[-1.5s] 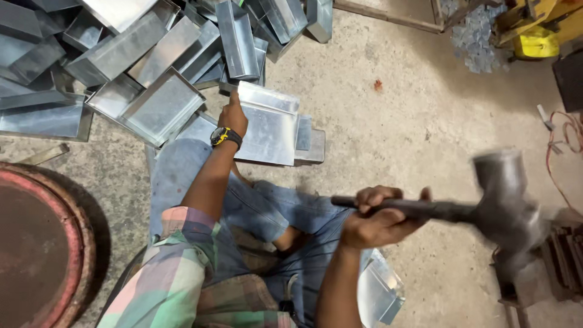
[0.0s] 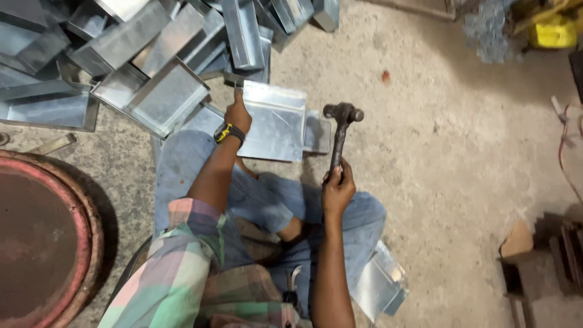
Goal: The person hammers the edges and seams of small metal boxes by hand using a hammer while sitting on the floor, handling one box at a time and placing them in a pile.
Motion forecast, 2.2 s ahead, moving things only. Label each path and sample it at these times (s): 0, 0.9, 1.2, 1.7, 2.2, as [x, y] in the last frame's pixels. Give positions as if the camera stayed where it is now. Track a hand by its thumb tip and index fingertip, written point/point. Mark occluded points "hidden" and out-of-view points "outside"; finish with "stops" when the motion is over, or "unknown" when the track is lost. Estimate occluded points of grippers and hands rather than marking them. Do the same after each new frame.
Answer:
ball-peen hammer: [340, 137] [378, 157] [366, 155] [363, 157] [356, 156]
partly folded sheet metal box: [272, 122] [288, 122] [278, 126] [267, 125] [287, 129]
left hand: [243, 116]/[240, 93] [269, 141]/[288, 130] [281, 146]/[270, 139] [270, 145]/[238, 145] [272, 136]/[259, 103]
right hand: [336, 172]/[336, 163] [362, 180]/[366, 174] [351, 180]/[355, 173] [350, 179]/[354, 173] [344, 179]/[350, 173]

